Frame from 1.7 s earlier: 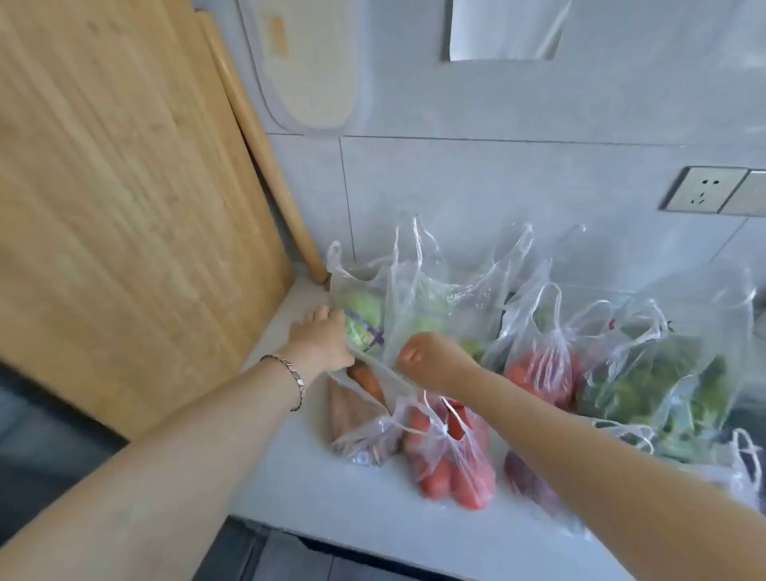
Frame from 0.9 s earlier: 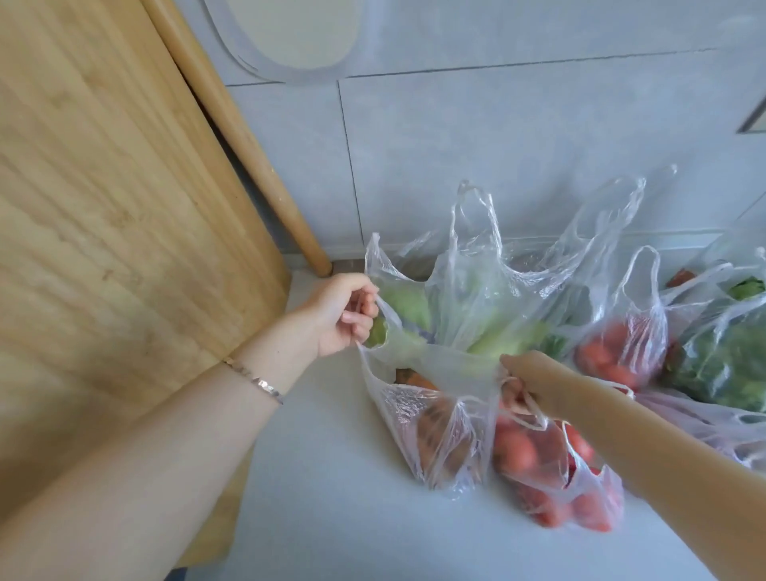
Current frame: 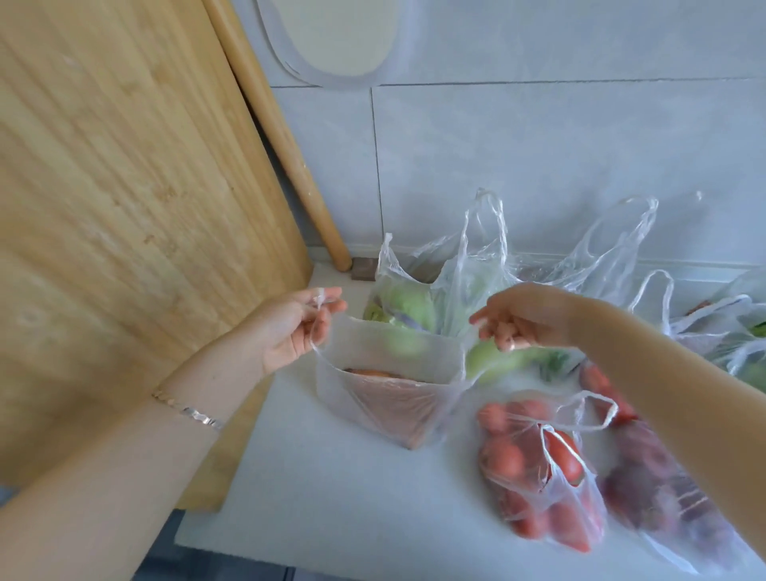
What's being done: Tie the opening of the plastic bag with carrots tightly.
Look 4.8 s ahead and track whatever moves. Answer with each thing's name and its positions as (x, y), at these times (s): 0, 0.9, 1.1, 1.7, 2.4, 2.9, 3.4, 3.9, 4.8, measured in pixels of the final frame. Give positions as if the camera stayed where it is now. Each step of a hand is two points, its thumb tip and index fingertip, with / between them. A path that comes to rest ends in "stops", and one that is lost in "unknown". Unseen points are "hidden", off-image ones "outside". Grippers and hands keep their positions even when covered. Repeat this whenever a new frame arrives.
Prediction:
clear plastic bag of carrots: (393, 389) (425, 400) (419, 400) (427, 420) (421, 412) (419, 423) (419, 402) (420, 408) (431, 421)
left hand: (326, 316)/(344, 294) (449, 360)/(441, 351) (413, 353)/(399, 368) (425, 441)/(411, 376) (411, 402)/(385, 403) (372, 410)/(352, 404) (413, 338)/(428, 320) (428, 366)/(436, 359) (443, 383)/(438, 393)
right hand: (483, 318)/(472, 323) (432, 359)/(433, 332) (463, 372)/(462, 357) (439, 398)/(444, 372) (450, 387)/(446, 398) (466, 412)/(476, 409) (433, 360)/(420, 343) (440, 354)/(424, 373) (441, 366)/(440, 380)

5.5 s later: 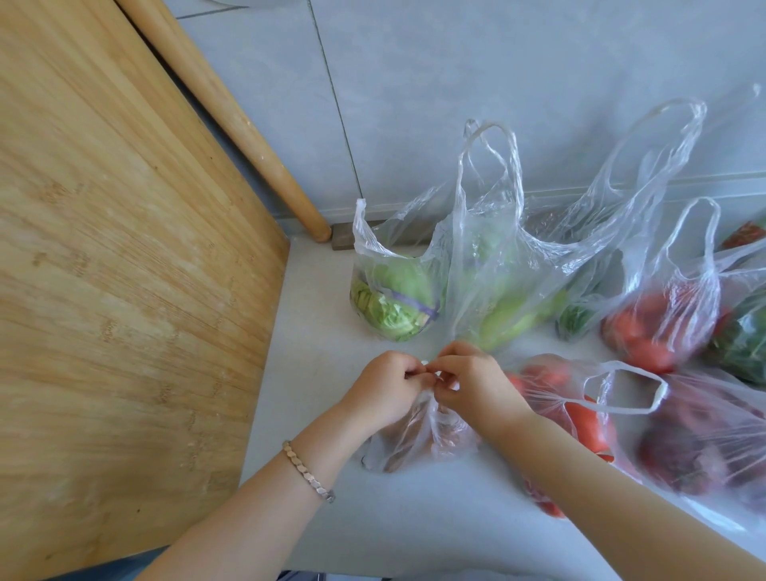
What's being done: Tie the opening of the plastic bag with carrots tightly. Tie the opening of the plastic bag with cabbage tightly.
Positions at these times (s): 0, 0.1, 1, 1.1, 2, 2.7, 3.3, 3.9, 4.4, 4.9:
clear plastic bag of cabbages: (396, 292) (396, 292) (396, 292) (396, 292) (396, 292) (396, 292) (399, 291) (396, 303) (376, 341) (374, 341)
left hand: (435, 373)/(432, 388) (435, 377)/(429, 392) (440, 381)/(448, 392) (439, 382)/(444, 395) (407, 359)/(412, 367) (381, 225)/(328, 206) (313, 234)/(307, 252) (287, 247)/(292, 269) (315, 252)/(341, 239) (358, 279)/(385, 227)
right hand: (434, 374)/(421, 367) (432, 379)/(423, 375) (445, 383)/(439, 382) (444, 388)/(445, 390) (454, 386)/(457, 405) (432, 244)/(453, 232) (490, 216)/(486, 191) (500, 194)/(491, 209) (354, 260)/(333, 258) (347, 263)/(342, 271)

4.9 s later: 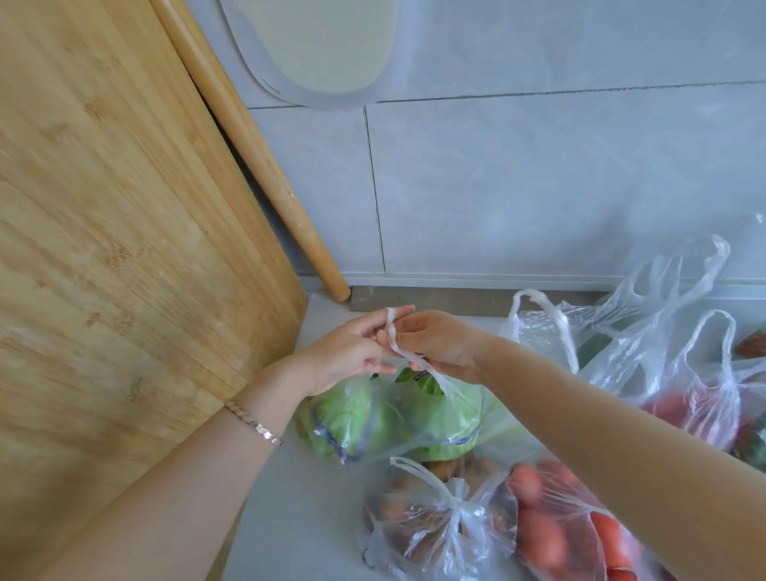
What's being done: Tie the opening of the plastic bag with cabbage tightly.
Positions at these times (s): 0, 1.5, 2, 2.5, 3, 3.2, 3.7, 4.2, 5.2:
left hand: (385, 356)/(416, 308) (388, 401)/(363, 416) (408, 417)/(383, 385) (391, 426)/(391, 398) (357, 372)/(366, 379) (374, 373)/(375, 377) (344, 370)/(342, 375) (365, 321)/(376, 313) (371, 369)/(374, 367)
right hand: (378, 341)/(373, 351) (400, 344)/(417, 347) (368, 361)/(392, 341) (391, 349)/(405, 341) (392, 366)/(400, 361) (390, 369)/(400, 366) (437, 375)/(446, 380) (402, 331)/(392, 313) (394, 349)/(394, 352)

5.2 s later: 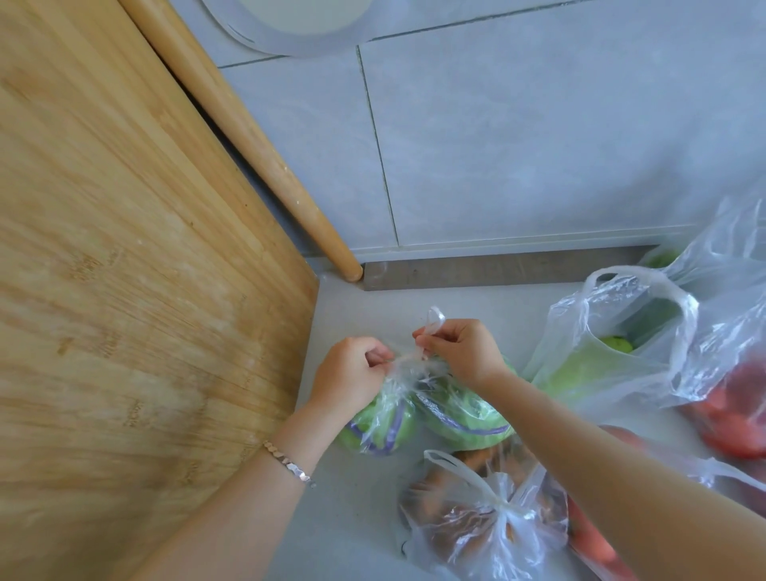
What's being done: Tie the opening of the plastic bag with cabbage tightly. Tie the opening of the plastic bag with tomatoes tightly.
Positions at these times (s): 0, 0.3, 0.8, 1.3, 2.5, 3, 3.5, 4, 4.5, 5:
clear plastic bag of cabbages: (419, 405) (420, 406) (419, 401) (420, 403) (416, 405) (415, 409) (416, 408) (406, 391) stops
clear plastic bag of tomatoes: (604, 521) (604, 521) (604, 521) (604, 521) (604, 521) (604, 521) (604, 521) (604, 521) outside outside
left hand: (393, 361)/(397, 358) (430, 351)/(420, 362) (416, 348)/(410, 374) (410, 341)/(413, 357) (414, 348)/(418, 351) (410, 351)/(412, 364) (388, 340)/(397, 327) (736, 550)/(670, 516) (690, 465)/(669, 461) (666, 500)/(657, 546)
right hand: (418, 337)/(418, 342) (422, 342)/(415, 339) (413, 350)/(428, 335) (421, 347)/(408, 344) (418, 360)/(406, 353) (439, 389)/(438, 385) (438, 362)/(427, 362) (736, 476)/(732, 470) outside/(736, 446) outside

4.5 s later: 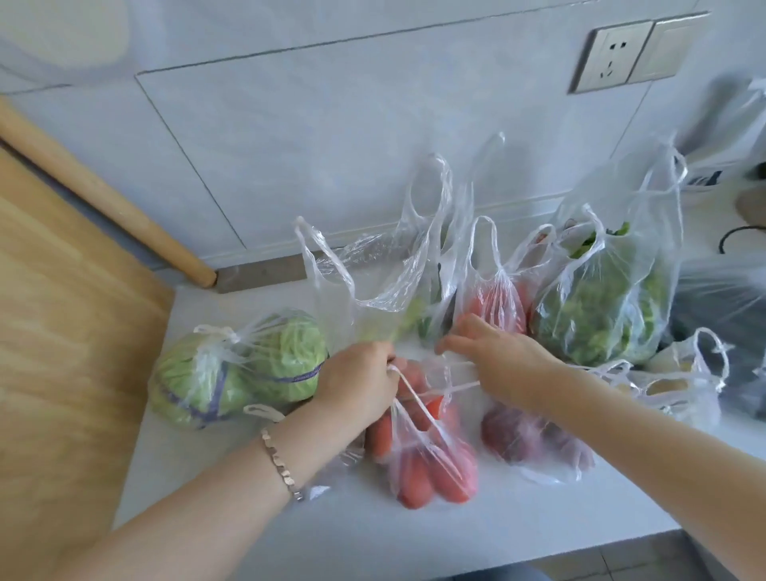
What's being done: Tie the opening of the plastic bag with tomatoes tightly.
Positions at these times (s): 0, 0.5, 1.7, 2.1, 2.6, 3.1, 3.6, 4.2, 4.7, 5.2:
clear plastic bag of tomatoes: (423, 437) (408, 436) (427, 469) (430, 467) (432, 467) (427, 473) (431, 466) (423, 476) stops
left hand: (397, 357)/(394, 361) (357, 375)/(354, 407) (456, 434)/(443, 408) (374, 478)/(342, 492) (415, 426)/(380, 451) (411, 472)/(421, 451) (409, 428)/(386, 434) (397, 413)/(400, 442) (434, 420)/(437, 436) (420, 416)/(429, 418)
right hand: (489, 358)/(433, 340) (451, 362)/(460, 381) (422, 444)/(415, 435) (470, 418)/(473, 418) (437, 387)/(453, 377) (444, 454)/(440, 412) (453, 418)/(464, 430) (417, 402)/(416, 421) (429, 384)/(415, 388) (417, 434)/(406, 420)

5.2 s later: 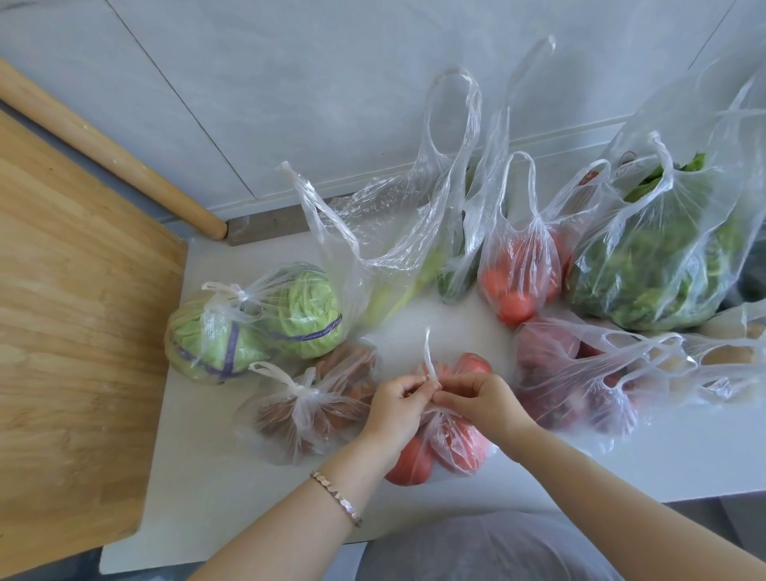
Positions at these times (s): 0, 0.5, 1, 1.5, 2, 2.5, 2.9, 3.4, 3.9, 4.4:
left hand: (435, 380)/(446, 383) (443, 344)/(451, 361) (445, 397)/(439, 388) (444, 394)/(444, 392) (438, 393)/(429, 418) (437, 390)/(435, 401) (436, 388)/(429, 405) (439, 397)/(442, 401) (442, 398)/(436, 417) (415, 393)/(419, 400)
right hand: (432, 398)/(420, 383) (437, 400)/(431, 400) (439, 396)/(439, 399) (441, 393)/(439, 398) (436, 388)/(455, 377) (440, 397)/(430, 395) (447, 402)/(437, 397) (448, 416)/(434, 406) (454, 414)/(452, 415) (465, 430)/(462, 427)

